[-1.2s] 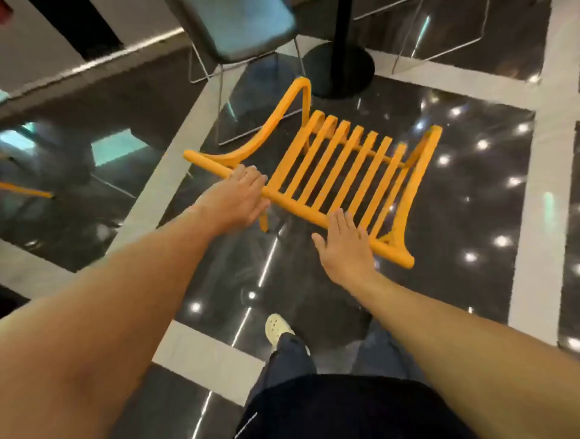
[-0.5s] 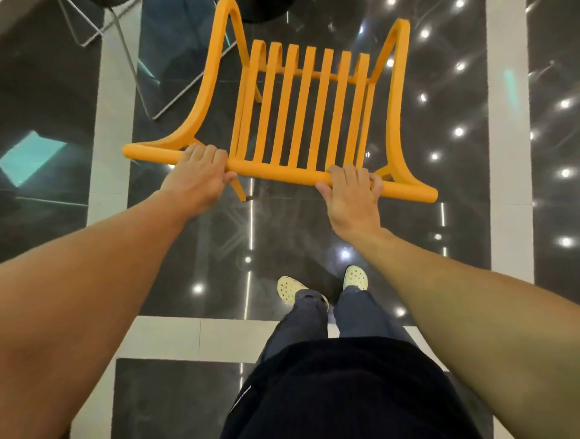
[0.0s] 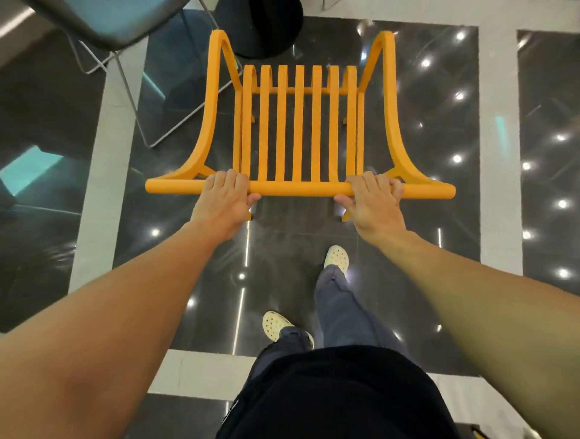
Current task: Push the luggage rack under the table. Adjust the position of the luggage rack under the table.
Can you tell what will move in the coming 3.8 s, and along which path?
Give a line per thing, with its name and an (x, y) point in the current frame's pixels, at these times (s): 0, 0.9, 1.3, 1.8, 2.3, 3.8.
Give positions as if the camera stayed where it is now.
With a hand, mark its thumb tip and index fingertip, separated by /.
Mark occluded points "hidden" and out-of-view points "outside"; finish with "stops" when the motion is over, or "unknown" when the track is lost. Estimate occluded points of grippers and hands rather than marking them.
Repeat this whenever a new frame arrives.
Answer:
yellow slatted chair (luggage rack): (299, 131) outside outside outside outside outside
left hand: (253, 193)/(237, 190) (323, 36)/(307, 38) outside outside outside outside
right hand: (339, 193)/(351, 185) (402, 14)/(406, 19) outside outside outside outside

